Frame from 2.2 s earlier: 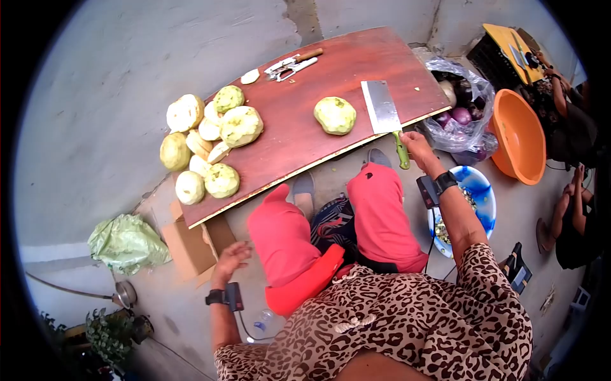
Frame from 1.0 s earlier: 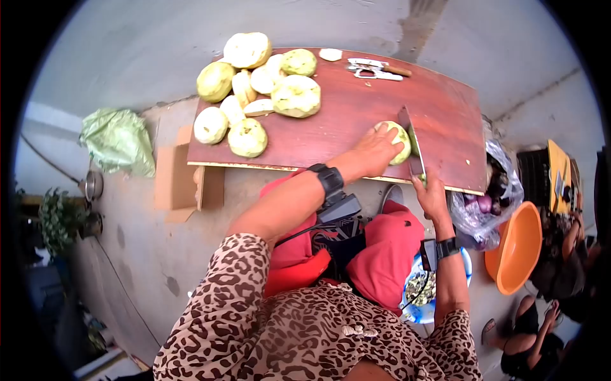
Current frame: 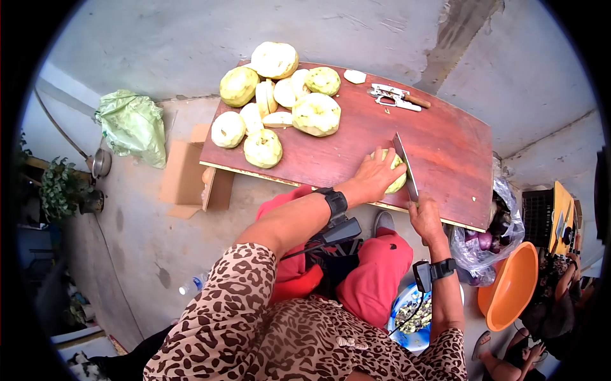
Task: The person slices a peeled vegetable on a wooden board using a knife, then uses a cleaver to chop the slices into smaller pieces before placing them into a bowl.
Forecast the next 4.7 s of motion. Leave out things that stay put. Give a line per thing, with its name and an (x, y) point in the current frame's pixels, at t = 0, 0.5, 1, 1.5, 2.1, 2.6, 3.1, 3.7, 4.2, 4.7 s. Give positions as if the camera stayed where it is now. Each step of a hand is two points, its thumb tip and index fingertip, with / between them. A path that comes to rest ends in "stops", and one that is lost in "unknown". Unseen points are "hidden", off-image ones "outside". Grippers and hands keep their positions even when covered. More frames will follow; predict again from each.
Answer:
cleaver with green handle: (407, 170) (422, 178) (420, 178) (414, 169) (408, 174) (413, 181) (407, 177) (405, 178) (408, 180) (410, 180)
peeled pale green eggplant: (390, 170) (375, 154) (376, 155) (377, 174) (376, 176) (379, 179) (381, 177) (382, 177) (382, 180) (376, 181)
left hand: (380, 189)/(401, 169) (371, 175)/(389, 148) (374, 175)/(390, 147) (382, 195)/(396, 166) (386, 195)/(401, 170) (388, 197)/(406, 172) (384, 192)/(400, 171) (386, 193)/(397, 171) (389, 193)/(396, 174) (390, 195)/(401, 174)
right hand: (412, 206)/(416, 196) (424, 200)/(424, 204) (424, 201)/(425, 202) (419, 201)/(425, 196) (424, 219)/(426, 209) (428, 227)/(434, 220) (423, 224)/(428, 216) (425, 220)/(427, 210) (430, 224)/(432, 211) (437, 230)/(436, 213)

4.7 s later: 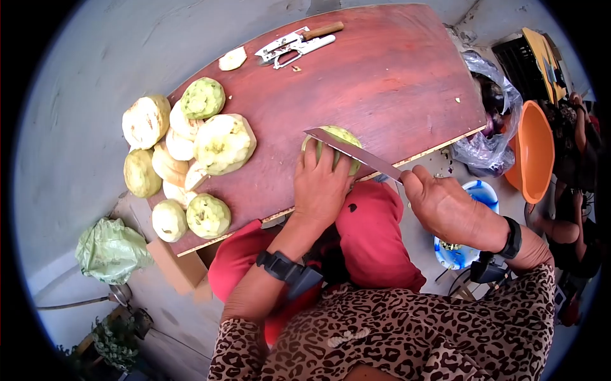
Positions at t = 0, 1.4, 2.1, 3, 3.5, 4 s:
cleaver with green handle: (361, 156) (341, 131) (365, 162) (346, 156) (355, 159) (358, 156)
peeled pale green eggplant: (331, 151) (340, 156) (344, 158) stops
right hand: (426, 200)/(415, 183) (385, 164)/(386, 156) (427, 207)/(424, 192) (400, 194)/(398, 185) (415, 206)/(412, 192) (413, 197)/(412, 187)

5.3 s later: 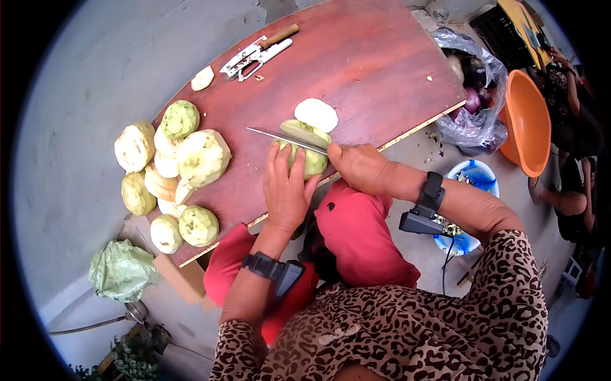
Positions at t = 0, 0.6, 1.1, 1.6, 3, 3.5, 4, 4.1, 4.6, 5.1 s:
cleaver with green handle: (296, 142) (303, 157) (310, 167) (306, 165) (294, 144) (303, 169) (304, 177) (304, 177) (302, 174) (295, 170)
left hand: (315, 177)/(302, 149) (310, 178)/(291, 154) (310, 178)/(290, 153) (309, 177)/(289, 157) (306, 179)/(283, 160) (307, 180)/(283, 160) (305, 181)/(280, 158) stops
right hand: (343, 163)/(341, 155) (361, 187)/(365, 179) (376, 201)/(371, 192) (370, 198)/(365, 188) (338, 176)/(343, 166) (368, 202)/(362, 192) (370, 207)/(364, 197) (369, 209)/(362, 198) (368, 206)/(358, 193) (358, 198)/(350, 187)

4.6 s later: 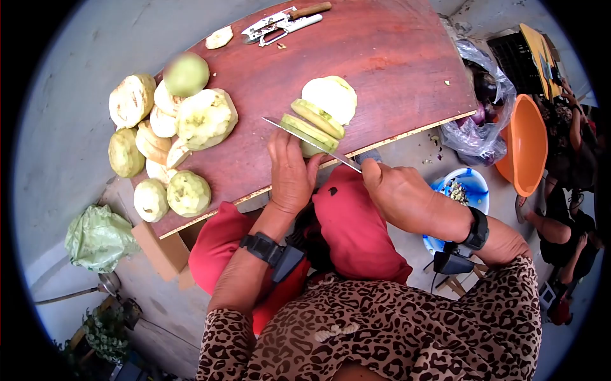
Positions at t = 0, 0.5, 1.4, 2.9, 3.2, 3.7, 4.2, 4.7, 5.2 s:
cleaver with green handle: (320, 148) (312, 145) (310, 135) (322, 154) (316, 152) (314, 148) (300, 134) (300, 138) (300, 140)
right hand: (383, 191)/(377, 176) (373, 182)/(368, 169) (353, 168)/(362, 157) (371, 190)/(378, 182) (368, 189)/(374, 180) (364, 185)/(367, 173) (342, 161)/(344, 151) stops

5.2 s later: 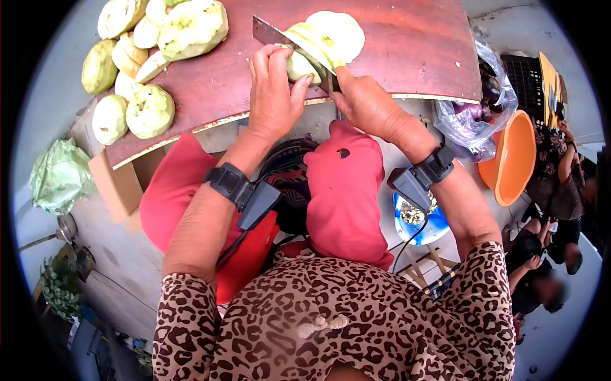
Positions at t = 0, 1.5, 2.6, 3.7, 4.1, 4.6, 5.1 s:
cleaver with green handle: (299, 56) (399, 63) (406, 86) (409, 77) (416, 79) (409, 78) (405, 77)
left hand: (307, 79)/(290, 50) (311, 73)/(295, 45) (309, 72)/(295, 44) (289, 73)/(327, 25) (288, 76)/(317, 33) (281, 78)/(315, 36) (287, 75)/(308, 43)
right hand: (335, 95)/(343, 86) (405, 84)/(425, 86) (433, 175)/(437, 168) (415, 122)/(425, 116) (419, 115)/(414, 117) (408, 114)/(406, 115) (402, 115)/(402, 118)

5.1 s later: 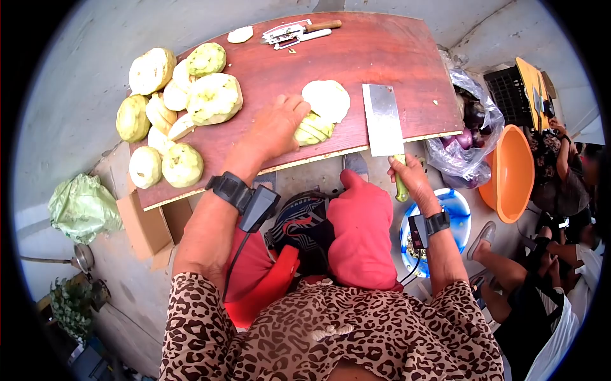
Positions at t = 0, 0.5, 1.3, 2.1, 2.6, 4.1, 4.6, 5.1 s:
cleaver with green handle: (385, 128) (384, 128) (388, 126) (379, 115) (388, 111) (376, 113) (371, 110) (372, 101)
peeled pale green eggplant: (311, 128) (289, 128) (283, 112) (279, 117) stops
small stack of round eggplant slices: (327, 101) (327, 101) (327, 101) (345, 105) (350, 113) (351, 121) stops
left hand: (292, 139)/(305, 113) (293, 142)/(284, 112) (309, 113)/(310, 81) (339, 107)/(342, 88) (344, 141)/(354, 123) (342, 137)/(349, 110) (345, 139)/(346, 111) (346, 136)/(358, 119)
right hand: (389, 159)/(391, 162) (387, 159)/(389, 161) (396, 155)/(394, 158) (390, 155)/(396, 144) (395, 153)/(404, 143) (385, 159)/(392, 151) (381, 153)/(389, 147) (383, 146)/(393, 144)

